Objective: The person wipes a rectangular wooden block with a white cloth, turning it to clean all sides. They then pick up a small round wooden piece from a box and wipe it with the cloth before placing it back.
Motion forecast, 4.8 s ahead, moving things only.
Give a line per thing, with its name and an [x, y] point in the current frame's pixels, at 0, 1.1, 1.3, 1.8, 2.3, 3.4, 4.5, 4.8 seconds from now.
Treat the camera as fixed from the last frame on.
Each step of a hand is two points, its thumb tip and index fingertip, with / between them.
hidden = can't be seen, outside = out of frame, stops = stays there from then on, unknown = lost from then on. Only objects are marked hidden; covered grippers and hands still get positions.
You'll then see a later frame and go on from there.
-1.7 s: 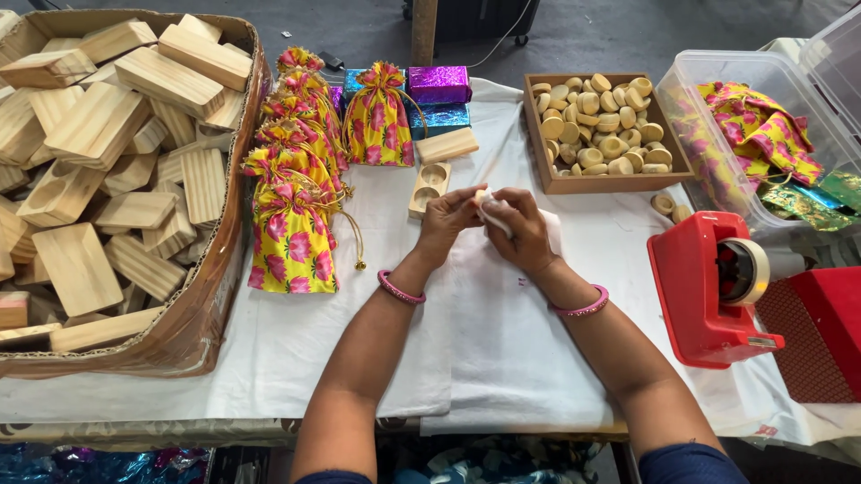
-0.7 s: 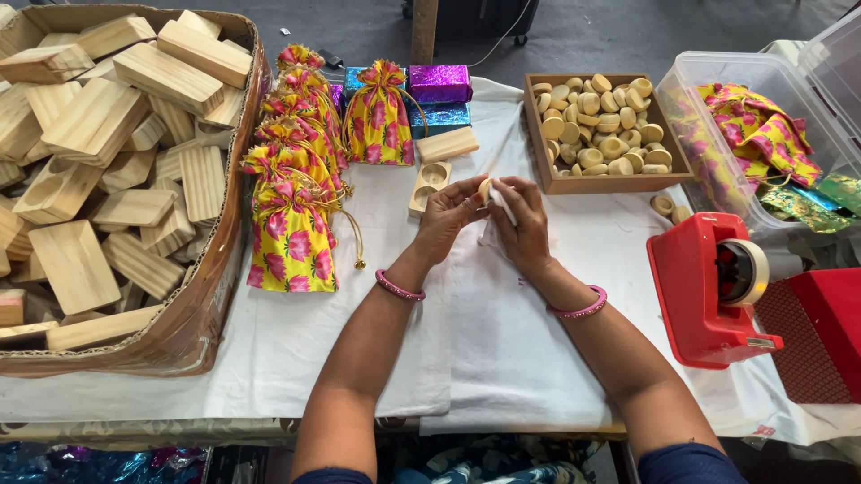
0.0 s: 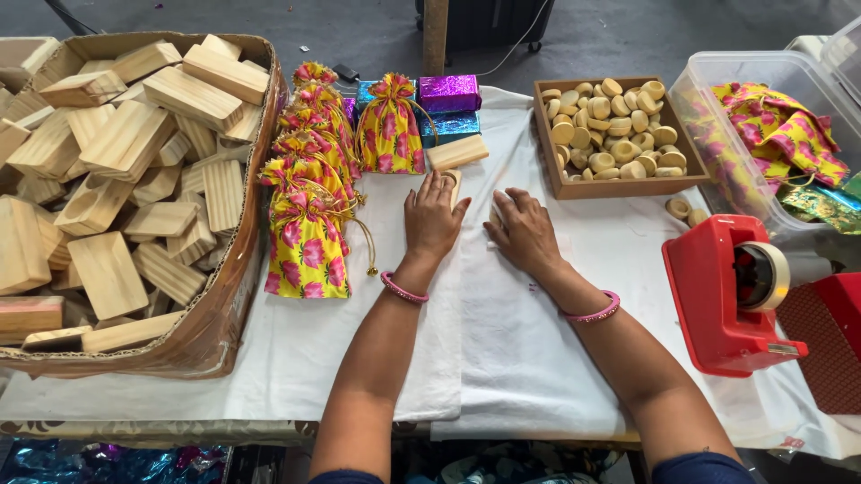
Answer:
small round wooden cup: hidden [484, 200] [484, 199] [485, 208] [489, 203] [489, 202] [436, 202] [442, 206]
left hand: [467, 198]/[449, 174] [466, 191]/[480, 177] [480, 200]/[481, 179] [484, 205]/[489, 187] [487, 209]/[487, 187] [478, 205]/[484, 189] [458, 201]/[446, 186] [461, 208]/[433, 172]
right hand: [488, 223]/[497, 191] [496, 214]/[496, 197] [491, 222]/[490, 206] [497, 218]/[507, 211] [505, 222]/[507, 213] [512, 203]/[504, 194] [499, 203]/[504, 196] [495, 205]/[499, 198]

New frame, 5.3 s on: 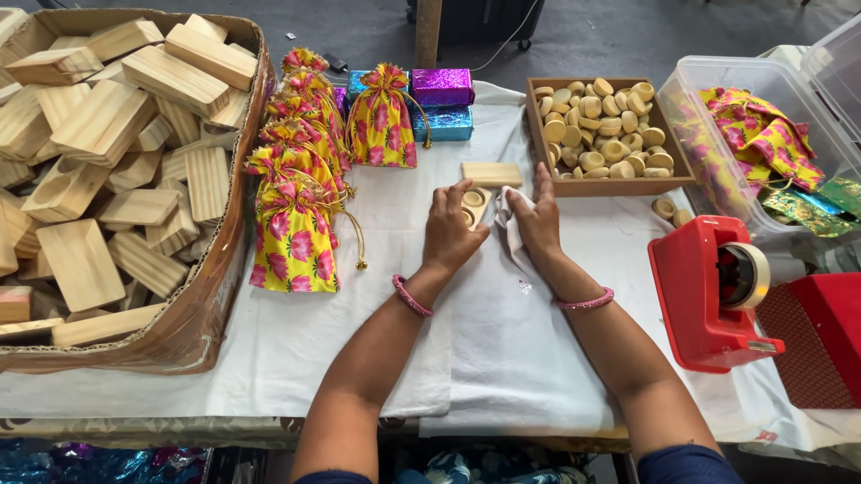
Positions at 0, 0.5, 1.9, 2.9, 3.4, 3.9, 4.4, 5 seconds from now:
white wiping cloth: [510, 229] [508, 230] [501, 238] [498, 226] [510, 231] [523, 244] [496, 240] [487, 237]
wooden block box with swivel lid: [480, 194] [481, 197] [464, 197] [475, 206] [485, 212] [470, 205] [468, 202] [461, 201]
left hand: [482, 225]/[466, 179] [479, 225]/[467, 177] [444, 189]/[453, 165] [449, 185]/[478, 186] [468, 192]/[486, 184] [440, 182]/[475, 178] [478, 212]/[471, 182] [457, 191]/[454, 162]
right hand: [512, 188]/[542, 162] [506, 200]/[530, 167] [496, 219]/[500, 201] [470, 240]/[458, 221] [474, 234]/[471, 217] [468, 260]/[457, 252] [498, 211]/[495, 197] [490, 222]/[489, 207]

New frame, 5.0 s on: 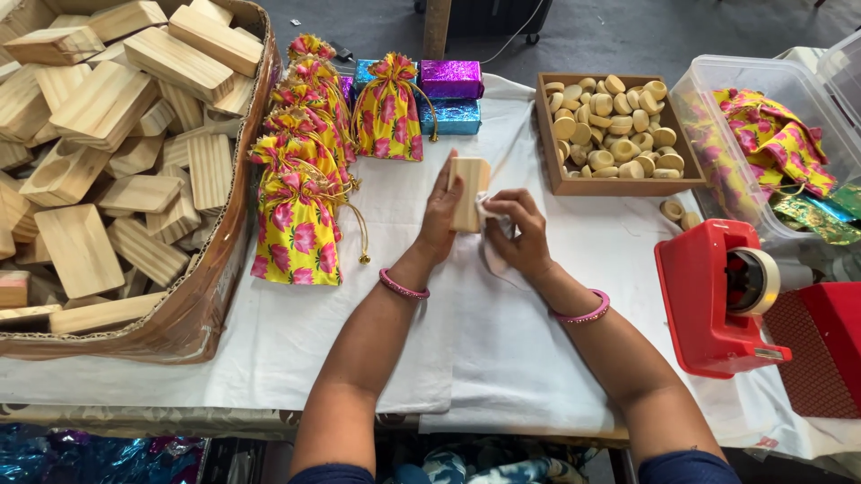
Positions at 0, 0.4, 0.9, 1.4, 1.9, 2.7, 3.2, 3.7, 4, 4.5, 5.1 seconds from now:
white wiping cloth: [492, 231] [521, 216] [491, 217] [499, 217] [493, 210] [499, 231] [507, 233] [525, 235] [532, 239] [471, 235] [517, 233]
wooden block box with swivel lid: [467, 194] [485, 223] [469, 205] [473, 210] [473, 211] [467, 202] [465, 203] [470, 207] [470, 201] [462, 209] [467, 211]
left hand: [463, 184]/[460, 154] [485, 202]/[495, 183] [461, 186]/[472, 174] [467, 184]/[475, 184] [462, 181]/[483, 169] [455, 177]/[473, 165] [450, 182]/[471, 165] [448, 176]/[462, 156] [464, 185]/[463, 158] [450, 174]/[458, 159] [439, 172]/[480, 167]
right hand: [496, 216]/[495, 201] [529, 186]/[532, 168] [499, 201]/[510, 185] [499, 204]/[500, 191] [481, 217]/[479, 203] [467, 239]/[459, 228] [465, 244]/[456, 232] [472, 229]/[459, 213] [464, 236]/[452, 219] [479, 234]/[470, 223] [466, 250]/[453, 241]

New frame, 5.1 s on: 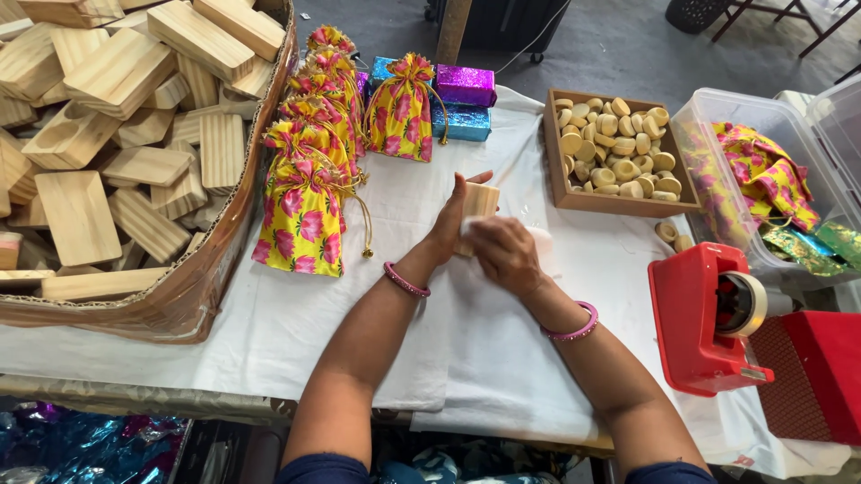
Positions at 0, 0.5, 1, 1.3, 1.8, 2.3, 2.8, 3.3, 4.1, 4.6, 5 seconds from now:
white wiping cloth: [527, 239] [474, 244] [498, 224] [505, 222] [514, 218] [500, 231] [514, 222] [519, 255] [515, 249] [505, 243] [484, 241]
wooden block box with swivel lid: [476, 215] [470, 210] [473, 215] [474, 223] [481, 220] [473, 215] [480, 227] [490, 240] [484, 222] [470, 210] [456, 204]
left hand: [454, 175]/[491, 173] [485, 193]/[472, 168] [475, 196]/[475, 169] [476, 198]/[476, 169] [488, 200]/[469, 168] [474, 187]/[482, 190] [488, 200]/[495, 189] [510, 229]/[494, 182] [486, 198]/[489, 197] [450, 178]/[476, 182] [438, 176]/[461, 181]
right hand: [475, 252]/[464, 242] [479, 252]/[468, 244] [511, 216]/[507, 202] [502, 218]/[499, 201] [516, 216]/[518, 206] [497, 226]/[496, 213] [516, 216]/[514, 199] [532, 218]/[519, 212] [520, 205]/[509, 194] [512, 225]/[504, 212] [487, 249]/[474, 239]

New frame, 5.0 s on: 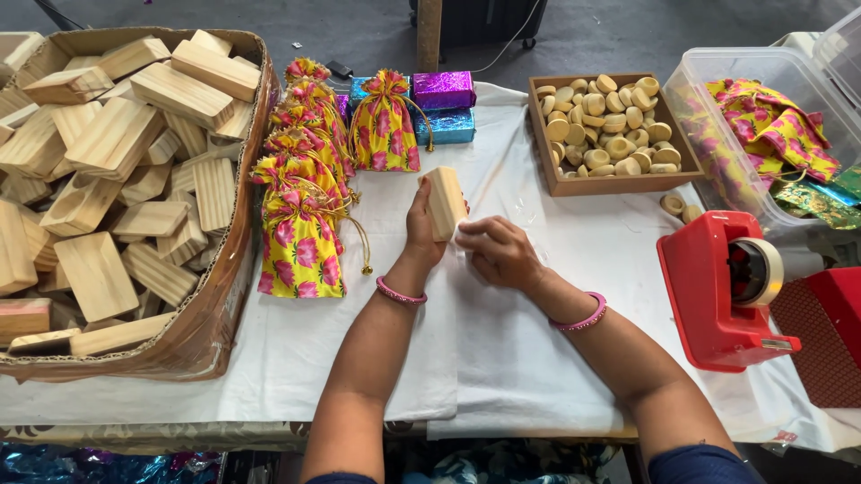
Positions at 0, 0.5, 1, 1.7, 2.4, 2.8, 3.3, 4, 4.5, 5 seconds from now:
white wiping cloth: [471, 237] [469, 229] [468, 229] [498, 234] [467, 222] [481, 235] [464, 227] [510, 229] [511, 219] [536, 231]
wooden block box with swivel lid: [445, 203] [450, 197] [444, 197] [443, 197] [446, 199] [460, 204] [452, 205] [467, 208] [470, 213] [472, 215]
left hand: [423, 178]/[448, 180] [425, 179]/[442, 178] [423, 179]/[435, 180] [423, 179]/[437, 176] [434, 182]/[436, 172] [449, 186]/[436, 164] [439, 187]/[444, 165] [456, 188]/[449, 161] [446, 187]/[470, 173] [458, 189]/[479, 177]
right hand: [476, 244]/[461, 236] [467, 251]/[458, 238] [467, 244]/[458, 235] [464, 254]/[453, 236] [466, 242]/[459, 229] [488, 232]/[477, 222] [472, 240]/[458, 231] [474, 234]/[459, 214] [476, 224]/[466, 206] [481, 214]/[472, 191]

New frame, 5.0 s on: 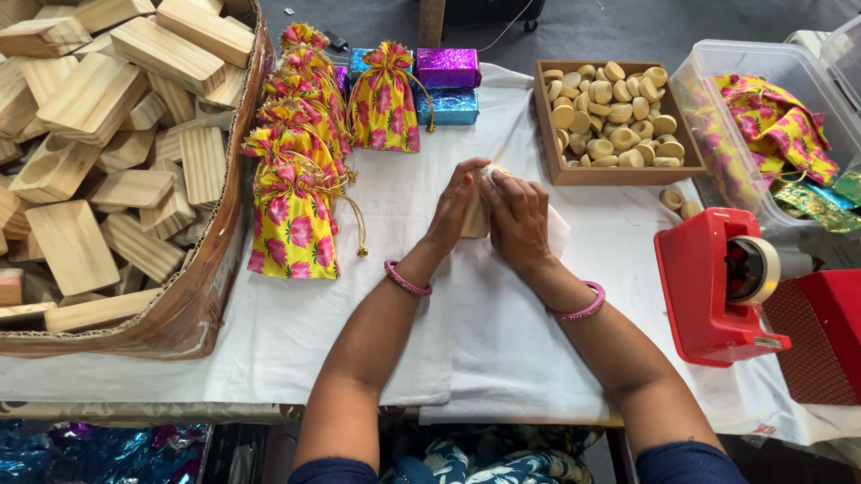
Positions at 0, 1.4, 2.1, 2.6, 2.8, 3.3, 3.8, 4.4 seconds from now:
white wiping cloth: [545, 222] [536, 230] [538, 227] [497, 209] [480, 220] [526, 219] stops
wooden block box with swivel lid: [479, 203] [471, 192] [484, 192] [471, 198] [459, 187] [489, 217] [492, 225] [490, 225]
left hand: [467, 175]/[488, 164] [450, 171]/[466, 162] [471, 178]/[482, 153] [477, 184]/[469, 160] [455, 173]/[460, 162] [493, 210]/[494, 174] [504, 222]/[511, 190] [502, 225]/[510, 195]
right hand: [490, 202]/[482, 179] [472, 235]/[461, 217] [466, 240]/[460, 231] [503, 206]/[503, 193] [486, 234]/[477, 220] [534, 202]/[521, 195] [530, 196]/[515, 190] [527, 195]/[512, 189]

